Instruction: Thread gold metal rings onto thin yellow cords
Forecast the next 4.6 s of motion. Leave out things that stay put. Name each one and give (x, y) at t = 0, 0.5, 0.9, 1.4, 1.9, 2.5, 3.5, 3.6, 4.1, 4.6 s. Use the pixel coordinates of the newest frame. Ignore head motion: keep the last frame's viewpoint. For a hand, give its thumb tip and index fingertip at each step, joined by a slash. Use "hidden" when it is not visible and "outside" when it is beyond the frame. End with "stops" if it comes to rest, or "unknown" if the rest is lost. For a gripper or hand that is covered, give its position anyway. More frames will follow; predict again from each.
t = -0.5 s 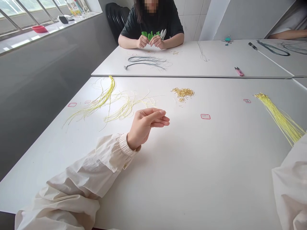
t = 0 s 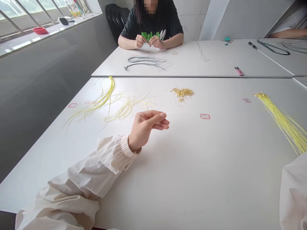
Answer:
thin yellow cord: (185, 115) (206, 128) (207, 116) (205, 118) (203, 117) stops
left hand: (167, 115)/(167, 118) (174, 124)/(175, 123) (174, 128)/(175, 126) (173, 128)/(172, 124) (173, 130)/(173, 128) (173, 131)/(173, 132) (172, 131)/(174, 130) (172, 131)/(174, 131) (173, 131)/(174, 132) (174, 131)/(174, 133)

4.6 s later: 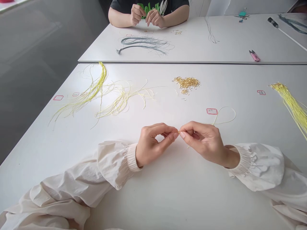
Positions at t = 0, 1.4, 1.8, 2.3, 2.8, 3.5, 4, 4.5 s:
left hand: (179, 136)/(179, 138) (179, 132)/(176, 142) (179, 135)/(176, 143) (177, 132)/(177, 141) (178, 137)/(178, 131) (180, 134)/(177, 140) (181, 134)/(175, 142) (179, 130)/(174, 137)
right hand: (183, 135)/(182, 139) (183, 137)/(181, 135) (182, 135)/(180, 138) (182, 136)/(181, 136) (181, 136)/(181, 140) (183, 138)/(182, 138) (184, 140)/(185, 144) (183, 138)/(183, 136)

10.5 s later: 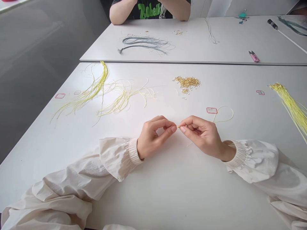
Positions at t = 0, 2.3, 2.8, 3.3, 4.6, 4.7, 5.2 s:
thin yellow cord: (215, 116) hidden (302, 103) hidden hidden hidden hidden
left hand: (176, 129)/(177, 131) (190, 173)/(187, 173) (189, 170)/(185, 170) (187, 154)/(189, 149) (160, 114)/(156, 103) stops

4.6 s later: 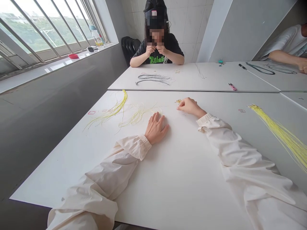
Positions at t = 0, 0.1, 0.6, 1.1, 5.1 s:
left hand: (168, 125)/(165, 118) (168, 126)/(164, 118) (168, 126)/(165, 118) (168, 126)/(165, 118) (159, 103)/(161, 101)
right hand: (179, 108)/(182, 109) (178, 111)/(181, 112) (180, 99)/(180, 102) (180, 113)/(178, 113) (219, 93)/(214, 100)

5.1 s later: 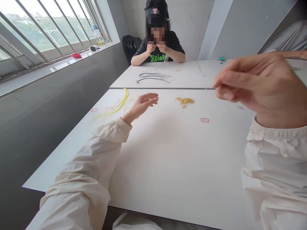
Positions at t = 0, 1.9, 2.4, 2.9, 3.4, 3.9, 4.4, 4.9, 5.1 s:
thin yellow cord: (185, 93) (148, 115) (161, 121) (167, 116) (160, 116) (153, 114) stops
small gold metal ring: hidden hidden hidden hidden hidden hidden (182, 109) (176, 113) (177, 113)
right hand: (210, 87)/(207, 95) (188, 122)/(187, 126) (182, 126)/(182, 131) (184, 121)/(183, 124) (182, 119)/(181, 123) (182, 110)/(182, 112) (182, 109)/(183, 112) (176, 112)/(178, 116) (177, 112)/(179, 116)

